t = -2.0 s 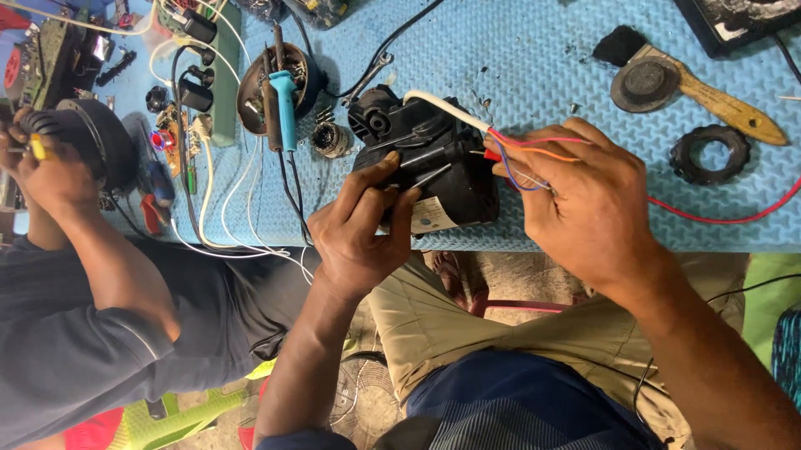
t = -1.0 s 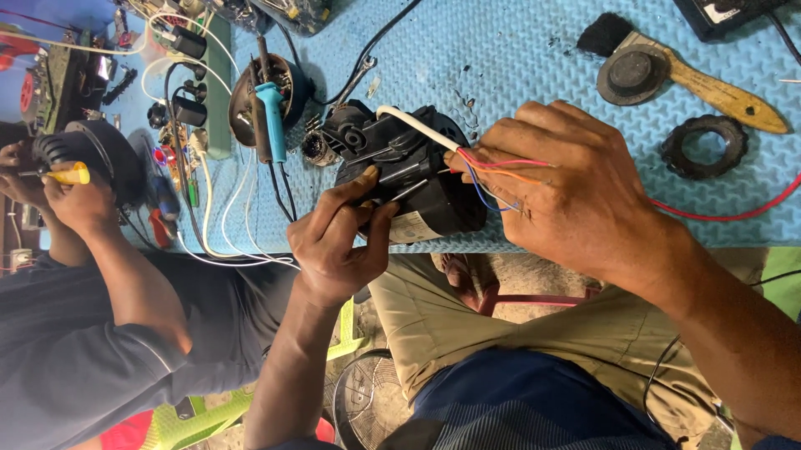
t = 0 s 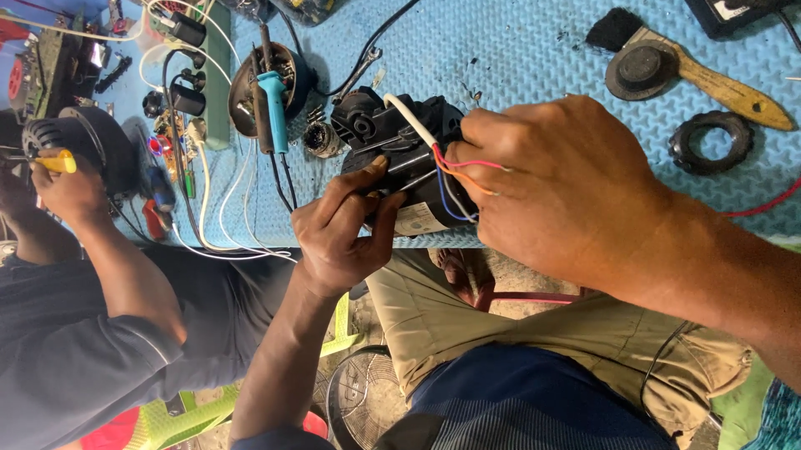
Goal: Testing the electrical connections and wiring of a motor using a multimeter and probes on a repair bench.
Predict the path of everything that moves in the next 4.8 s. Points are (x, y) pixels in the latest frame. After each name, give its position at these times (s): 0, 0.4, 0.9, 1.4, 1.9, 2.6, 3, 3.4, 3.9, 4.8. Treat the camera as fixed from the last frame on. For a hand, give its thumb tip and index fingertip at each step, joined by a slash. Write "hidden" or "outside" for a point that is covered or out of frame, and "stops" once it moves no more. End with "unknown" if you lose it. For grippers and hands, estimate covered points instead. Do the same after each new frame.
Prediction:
red multimeter probe: hidden hidden (475, 174) (476, 174) (475, 177) (476, 176) (475, 176) (480, 179) (483, 179) (535, 227)
screwdriver with black and yellow handle: (398, 190) (397, 189) (399, 188) (401, 185) (398, 184) (400, 178) (397, 178) (399, 178) (391, 159) (371, 212)
left hand: (396, 190)/(375, 210) (396, 189)/(374, 211) (396, 189)/(373, 212) (396, 188)/(373, 210) (394, 185)/(368, 212) (395, 178)/(372, 202) (394, 179)/(372, 203) (396, 183)/(370, 208) (396, 166)/(361, 205) (394, 175)/(374, 200)
right hand: (499, 180)/(488, 189) (494, 193)/(460, 160) (501, 180)/(463, 167) (485, 161)/(471, 172) (502, 168)/(450, 156) (475, 170)/(459, 147) (473, 167)/(458, 143) (473, 170)/(460, 147) (479, 173)/(467, 149) (524, 209)/(513, 184)

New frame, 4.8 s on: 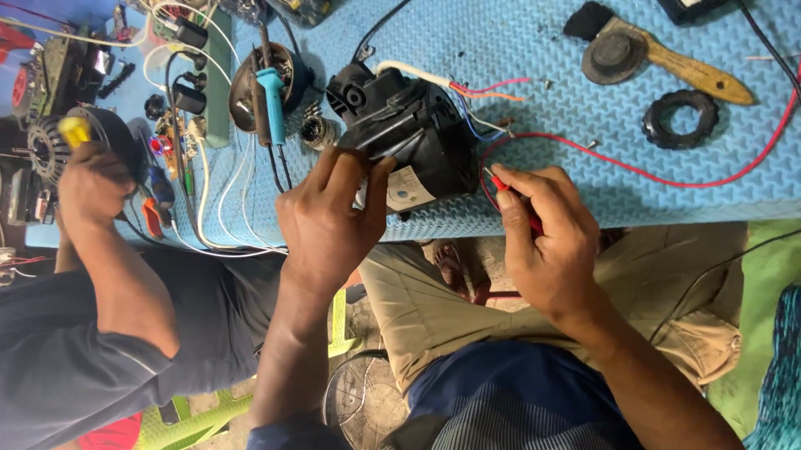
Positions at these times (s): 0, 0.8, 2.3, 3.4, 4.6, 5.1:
black electric motor with wire leads: (407, 145) (413, 146) (390, 148) (398, 123) stops
red multimeter probe: (516, 204) (520, 204) (520, 152) (513, 126) (484, 162) (480, 157)
screwdriver with black and yellow handle: (363, 194) hidden (306, 162) (392, 195) (391, 180) (390, 173)
left hand: (385, 159)/(366, 182) (372, 141)/(347, 162) (314, 164)/(285, 172) (387, 198)/(384, 214) (383, 177)/(372, 192) (384, 169)/(368, 186)
right hand: (505, 187)/(495, 164) (509, 190)/(497, 176) (499, 148)/(502, 129) (492, 116)/(492, 96) (499, 148)/(458, 144) (507, 141)/(457, 144)

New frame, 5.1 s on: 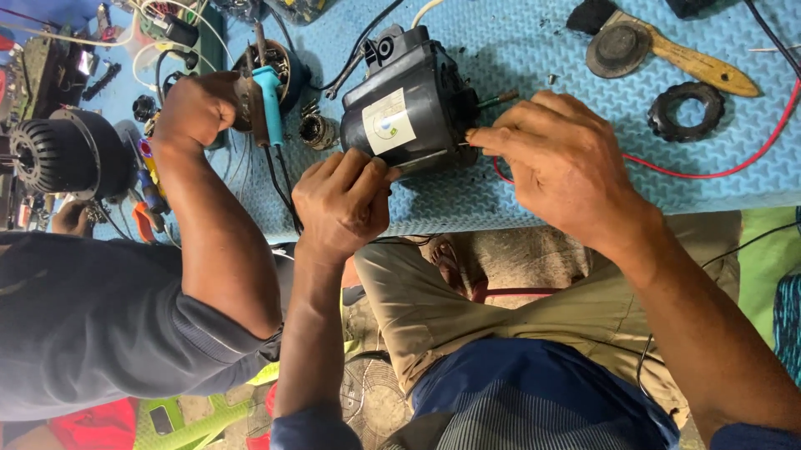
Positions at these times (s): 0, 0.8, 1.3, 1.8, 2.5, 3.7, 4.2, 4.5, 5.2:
black electric motor with wire leads: (405, 110) (408, 109) (409, 104) (408, 106) (393, 99) (407, 113) stops
red multimeter probe: (493, 148) (500, 156) (503, 155) (501, 157) (501, 163) (492, 132) (495, 145) (492, 143) (489, 150)
screwdriver with black and yellow handle: (400, 166) (407, 162) (399, 155) (395, 163) (593, 51) (575, 65) stops
left hand: (395, 161)/(378, 179) (399, 163)/(389, 176) (418, 145)/(383, 153) (404, 156)/(375, 138) (566, 55)/(559, 58) (431, 143)/(419, 41) (437, 151)/(425, 49) stops
right hand: (521, 130)/(470, 134) (486, 144)/(470, 135) (489, 139)/(474, 126) (484, 140)/(472, 126) (486, 154)/(477, 138) (496, 120)/(466, 124) (485, 132)/(463, 131) stops

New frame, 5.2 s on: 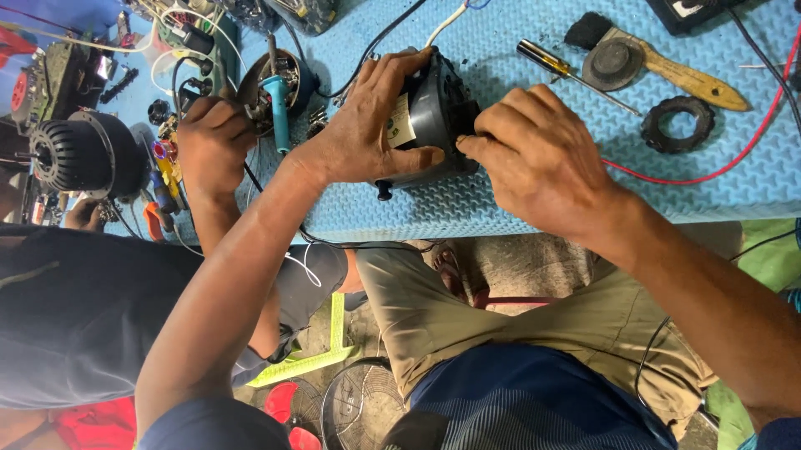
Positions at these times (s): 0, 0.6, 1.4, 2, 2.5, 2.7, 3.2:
red multimeter probe: (488, 153) (498, 162) (493, 157) (518, 176) stops
left hand: (440, 158)/(431, 58) (446, 158)/(431, 55) (452, 155)/(432, 56) (448, 145)/(436, 62) (460, 172)/(429, 58) (451, 182)/(443, 59) (428, 183)/(446, 53)
right hand: (483, 129)/(461, 137) (474, 152)/(467, 136) (516, 157)/(473, 136) (531, 180)/(499, 165) (534, 171)/(503, 162) stops

